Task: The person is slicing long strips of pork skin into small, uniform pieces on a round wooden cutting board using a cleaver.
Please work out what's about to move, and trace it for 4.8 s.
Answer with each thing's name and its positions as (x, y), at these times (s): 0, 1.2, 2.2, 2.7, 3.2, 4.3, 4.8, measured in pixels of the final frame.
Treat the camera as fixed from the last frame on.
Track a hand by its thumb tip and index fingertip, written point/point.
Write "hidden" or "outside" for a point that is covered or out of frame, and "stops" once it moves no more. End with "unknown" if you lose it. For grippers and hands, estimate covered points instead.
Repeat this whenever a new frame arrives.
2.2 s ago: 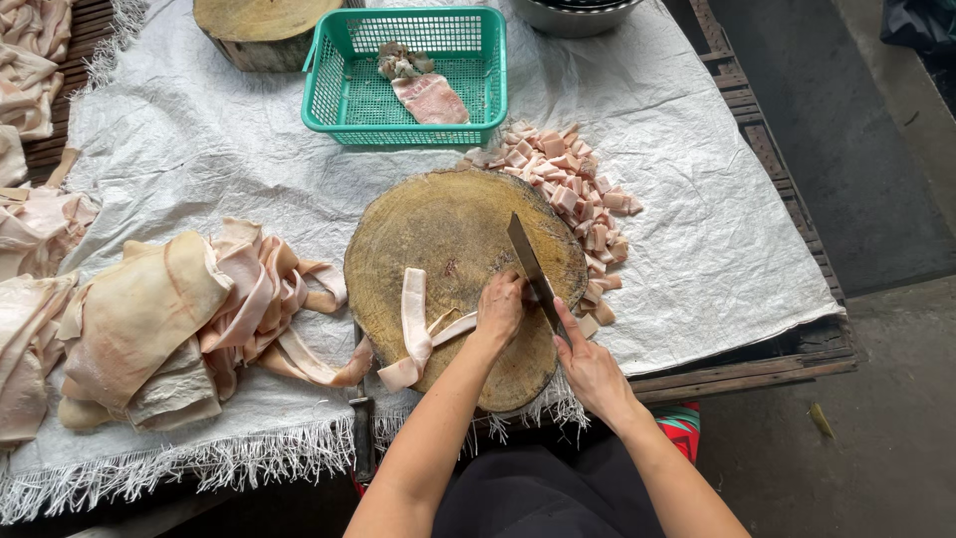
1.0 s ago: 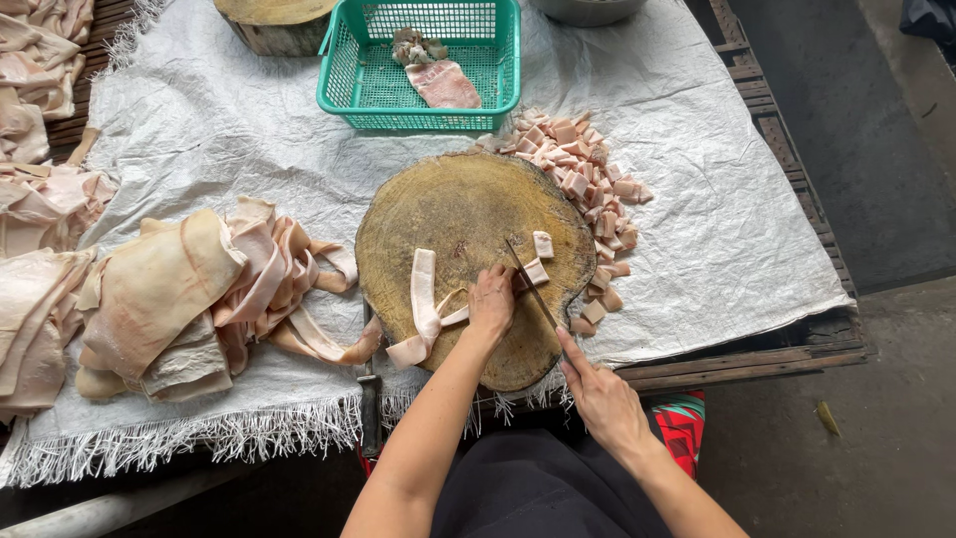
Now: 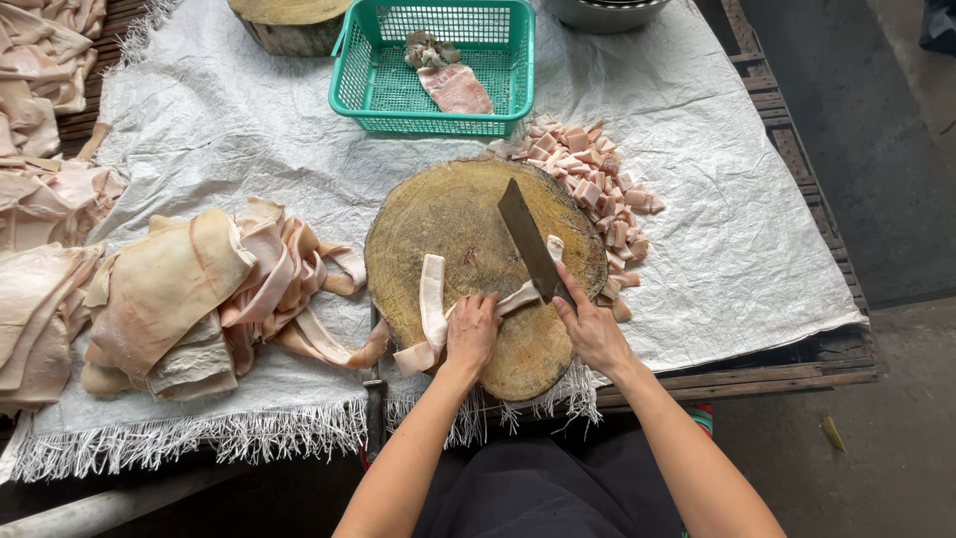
cleaver: (530, 247) (530, 273) (532, 308) (518, 266) (552, 263) (551, 293) (550, 290)
thin pork skin strip: (512, 300) (509, 295) (493, 291) (500, 293) (523, 277) hidden hidden
pale pork skin strip: (432, 308) (432, 308) (432, 308) (432, 308) (432, 308) (466, 277) (473, 308)
left hand: (499, 319)/(494, 291) (490, 310)/(515, 284) (503, 284)/(507, 275) (501, 302)/(510, 288) (507, 261)/(510, 252) (469, 265)/(474, 262) (458, 309)/(444, 299)
right hand: (555, 299)/(561, 261) (554, 334)/(558, 292) (570, 366)/(578, 388) (556, 316)/(554, 339) (589, 338)/(575, 350) (582, 348)/(583, 371) (580, 351)/(581, 374)

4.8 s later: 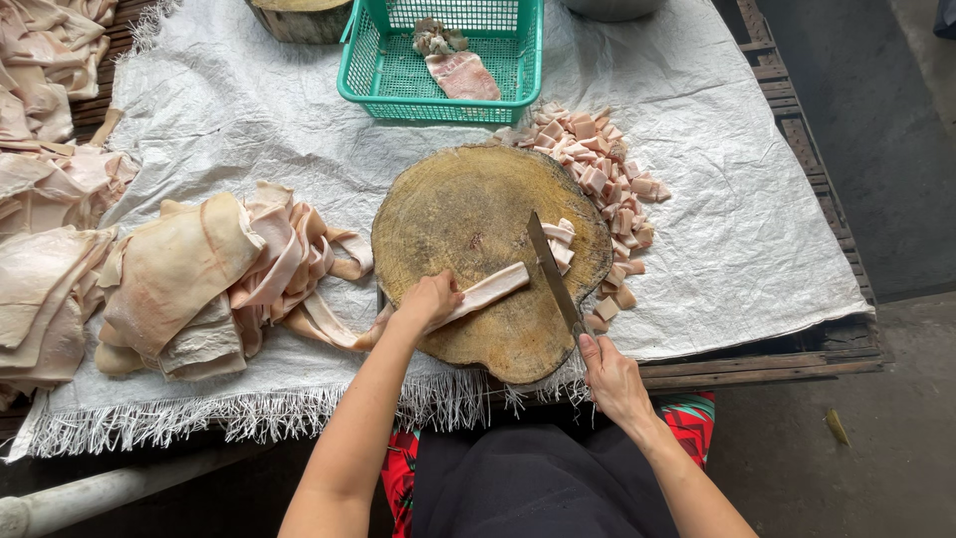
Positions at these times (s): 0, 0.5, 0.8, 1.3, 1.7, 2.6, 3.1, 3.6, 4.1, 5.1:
cleaver: (554, 276) (535, 305) (523, 281) (512, 243) (548, 258) (512, 248) (516, 263) (524, 304) (491, 255) (508, 305)
pale pork skin strip: (478, 294) (444, 310) (441, 315) (480, 295) (487, 285) (454, 323) (467, 300) (442, 321) stops
left hand: (463, 297)/(450, 287) (498, 274)/(503, 267) (497, 282)/(505, 271) (485, 298)/(481, 277) (502, 276)/(503, 260) (507, 281)/(511, 268) (502, 295)/(490, 270) (487, 280)/(492, 272) (488, 292)/(491, 271) (474, 287)/(478, 280)
right hand: (584, 335)/(585, 359) (572, 365)/(583, 372) (558, 332)/(565, 347) (550, 286)/(546, 307) (583, 322)/(577, 327) (542, 295)/(554, 310) (556, 312)/(562, 329) (565, 361)/(577, 374) (524, 302)/(537, 316) (552, 357)/(565, 374)

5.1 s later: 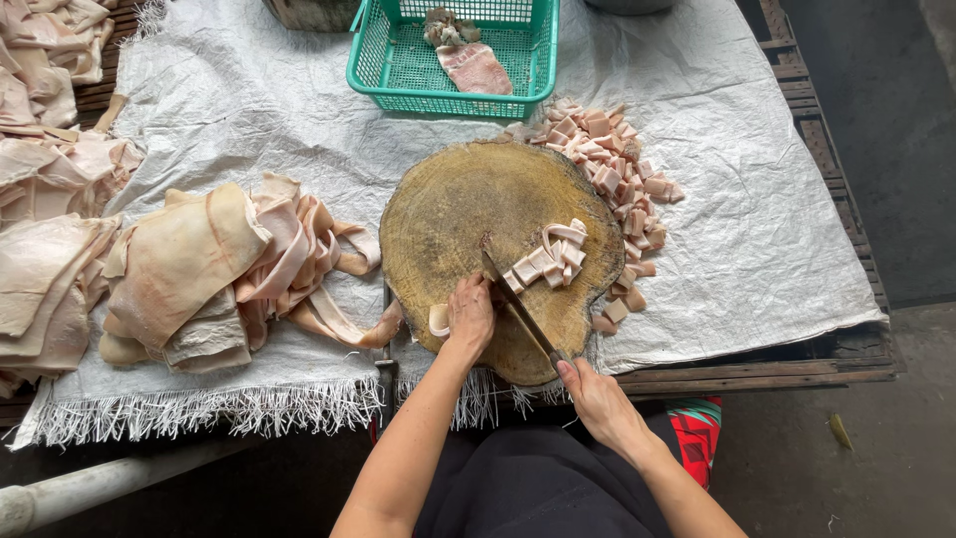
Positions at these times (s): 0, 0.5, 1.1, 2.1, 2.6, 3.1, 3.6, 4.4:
cleaver: (518, 308) (483, 270) (518, 270) (558, 267) (544, 267) (536, 305) (514, 264) (514, 298)
pale pork skin strip: (445, 320) (442, 318) (487, 321) (469, 280) (481, 292) (455, 309) (454, 318) (458, 307)
left hand: (482, 287)/(486, 280) (476, 301)/(479, 279) (447, 298)/(452, 306) (464, 289)/(475, 277) (504, 297)/(498, 257) (498, 270)/(501, 265) (497, 287)/(504, 268) (496, 300)/(485, 280)
right hand: (562, 363)/(575, 380) (520, 321)/(534, 336) (557, 321)/(567, 333) (590, 323)/(587, 353) (573, 322)/(578, 348) (574, 366)/(587, 373) (550, 317)/(559, 329) (555, 357)/(565, 371)

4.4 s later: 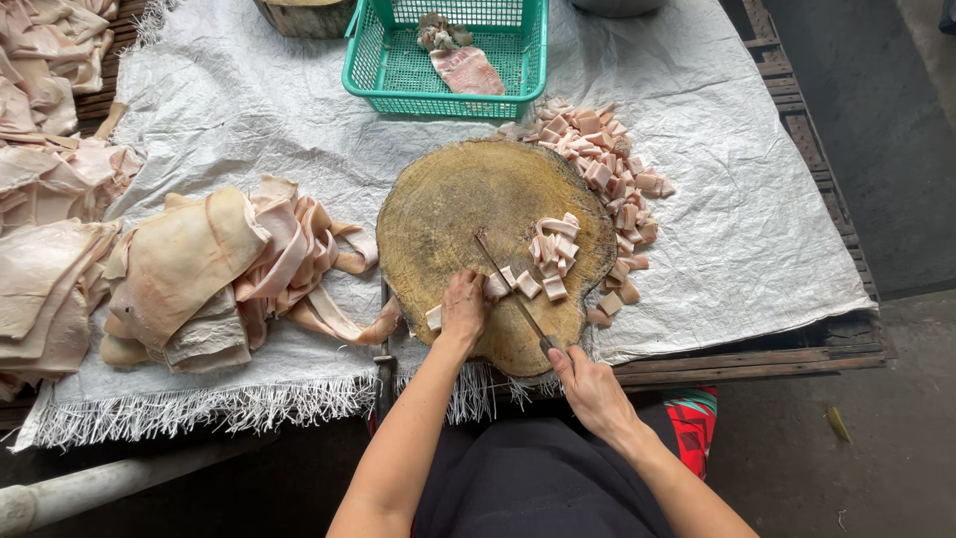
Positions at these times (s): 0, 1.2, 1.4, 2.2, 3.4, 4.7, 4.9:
cleaver: (512, 293) (508, 284) (542, 278) (530, 289) (521, 301) (506, 258) (530, 274)
pale pork skin strip: (457, 303) (477, 294) (492, 286) (508, 272) (490, 289) (500, 289) (508, 283)
left hand: (495, 297)/(484, 277) (466, 312)/(458, 293) (480, 292)/(479, 281) (500, 274)/(507, 263) (485, 295)/(489, 277) (501, 315)/(484, 282) (511, 305)/(494, 277)
right hand: (554, 351)/(564, 365) (550, 334)/(564, 357) (579, 330)/(587, 358) (560, 349)/(571, 362) (570, 360)/(579, 366) (553, 320)/(558, 332) (572, 334)/(575, 350)

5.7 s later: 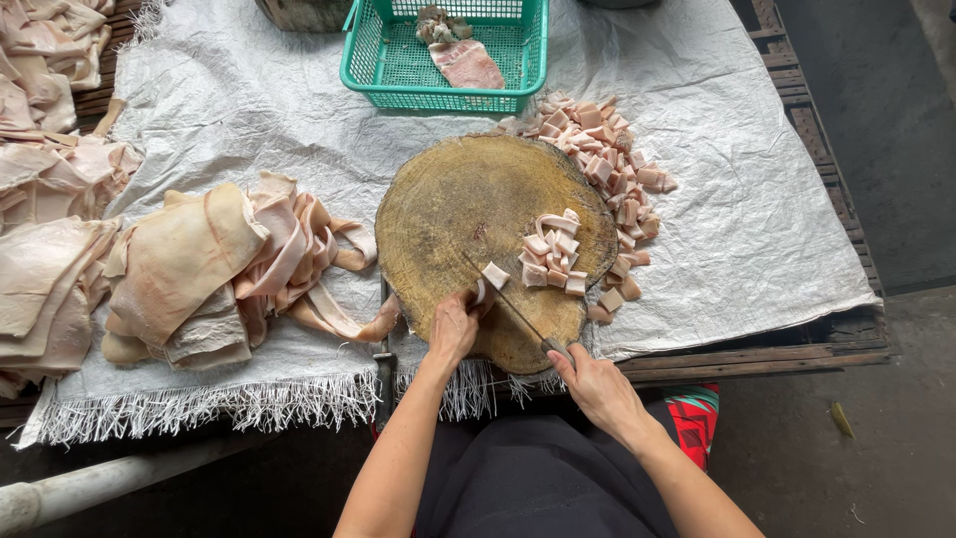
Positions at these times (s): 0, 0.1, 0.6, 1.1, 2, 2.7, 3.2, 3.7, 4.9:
cleaver: (508, 303) (495, 304) (516, 276) (516, 288) (487, 249) (504, 311) (524, 258) (520, 269) (563, 270)
pale pork skin strip: (480, 291) (475, 301) (463, 291) (498, 275) (496, 285) hidden hidden hidden hidden
long pink pork skin strip: hidden hidden hidden hidden hidden (352, 250) (353, 250) (313, 244) (436, 255)
left hand: (470, 305)/(477, 293) (461, 310)/(467, 313) (457, 302)/(457, 293) (476, 265)/(485, 274) (491, 295)/(494, 271) (425, 280)/(423, 269) (375, 274)/(362, 266) (314, 240)/(318, 249) (359, 257)/(366, 268)
right hand: (554, 356)/(572, 359) (541, 355)/(566, 357) (556, 325)/(562, 348) (560, 347)/(565, 373) (516, 299)/(532, 317) (555, 358)/(559, 370) (564, 310)/(573, 329) (543, 322)/(559, 328) (596, 322)/(585, 348)

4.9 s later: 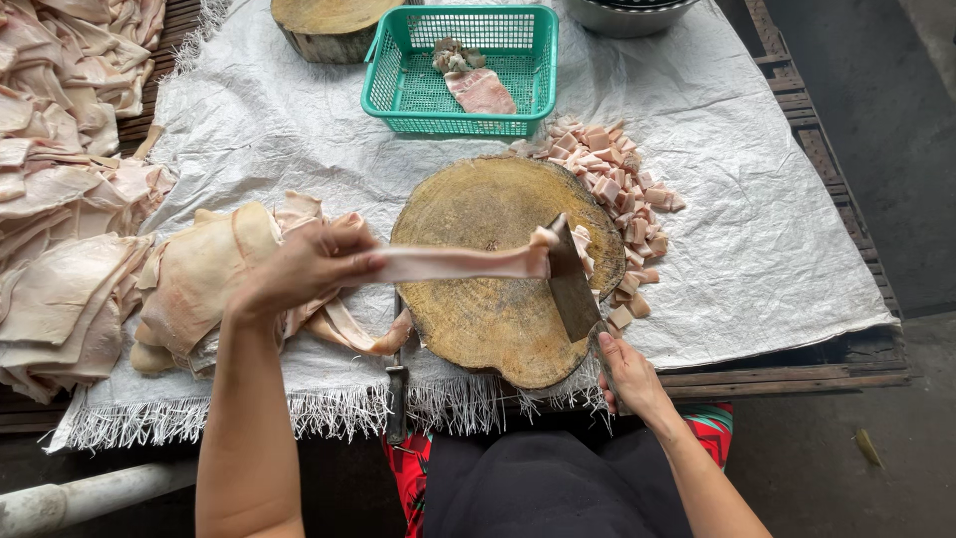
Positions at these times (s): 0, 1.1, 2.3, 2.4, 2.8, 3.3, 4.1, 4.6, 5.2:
cleaver: (572, 282) (566, 278) (563, 282) (542, 294) (479, 333) (480, 305) (518, 255) (520, 261) (527, 251)
long pink pork skin strip: (448, 263) (462, 295) (459, 294) (462, 293) (464, 296) (457, 299) (463, 302) stops
left hand: (378, 265)/(384, 276) (453, 258)/(455, 246) (443, 291)/(444, 286) (440, 298)/(440, 295) (440, 305)/(438, 303) (433, 310)/(438, 299) (480, 170)/(476, 169) (484, 133)/(489, 123) (508, 278)/(508, 281)
right hand: (604, 333)/(594, 359) (595, 329)/(597, 329) (595, 335)/(594, 360) (584, 353)/(582, 366) (524, 381)/(543, 385) (521, 356)/(535, 370) (545, 309)/(555, 324) (546, 317)/(554, 321) (558, 315)/(560, 327)

